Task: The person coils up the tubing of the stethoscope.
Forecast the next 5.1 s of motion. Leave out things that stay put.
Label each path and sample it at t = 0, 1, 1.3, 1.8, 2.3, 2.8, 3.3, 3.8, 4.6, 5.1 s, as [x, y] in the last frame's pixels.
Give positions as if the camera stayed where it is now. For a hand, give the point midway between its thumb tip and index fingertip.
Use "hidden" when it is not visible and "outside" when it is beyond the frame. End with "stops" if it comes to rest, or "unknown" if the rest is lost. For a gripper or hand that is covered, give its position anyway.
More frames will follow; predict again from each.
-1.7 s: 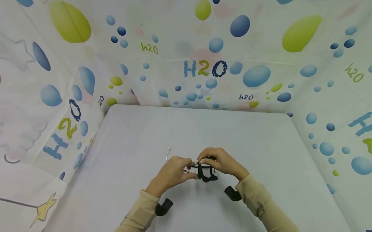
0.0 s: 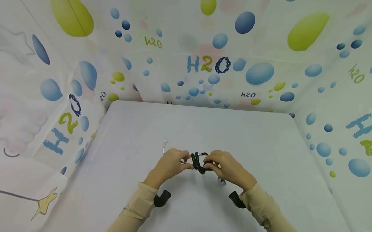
black stethoscope: [195, 161] [200, 167] [201, 166] [196, 157] [191, 144] [190, 147] [193, 153] [195, 154] [201, 160] [201, 161]
left hand: [186, 166] [190, 171] [191, 171] [188, 162] [181, 151] [178, 152] [182, 158] [185, 159] [190, 165] [191, 168]
right hand: [200, 165] [200, 159] [201, 155] [198, 154] [196, 165] [199, 166] [203, 151] [209, 145] [202, 136] [201, 135]

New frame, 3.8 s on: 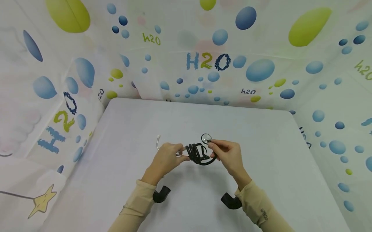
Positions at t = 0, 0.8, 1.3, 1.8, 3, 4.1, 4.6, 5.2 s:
black stethoscope: [192, 153] [198, 158] [198, 160] [200, 159] [193, 143] [193, 153] [194, 153] [197, 157]
left hand: [181, 158] [187, 164] [187, 167] [189, 165] [184, 148] [184, 157] [186, 156] [191, 156]
right hand: [206, 143] [199, 134] [198, 133] [198, 149] [198, 151] [205, 141] [201, 143] [200, 147]

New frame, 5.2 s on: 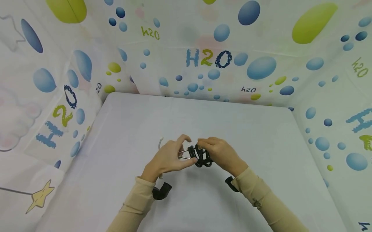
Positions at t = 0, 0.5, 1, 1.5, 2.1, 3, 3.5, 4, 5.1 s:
left hand: [189, 153] [191, 158] [188, 156] [188, 155] [187, 158] [190, 161] [191, 160] [191, 161] [195, 162]
right hand: [199, 144] [195, 149] [194, 151] [195, 150] [194, 151] [195, 158] [197, 155] [200, 153] [201, 154]

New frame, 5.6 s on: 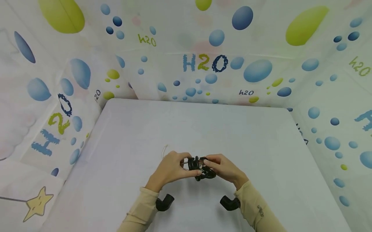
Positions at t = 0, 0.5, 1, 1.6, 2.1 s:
black stethoscope: [195, 165] [193, 170] [192, 172] [190, 169] [192, 169]
left hand: [193, 168] [191, 172] [190, 176] [189, 173] [190, 171]

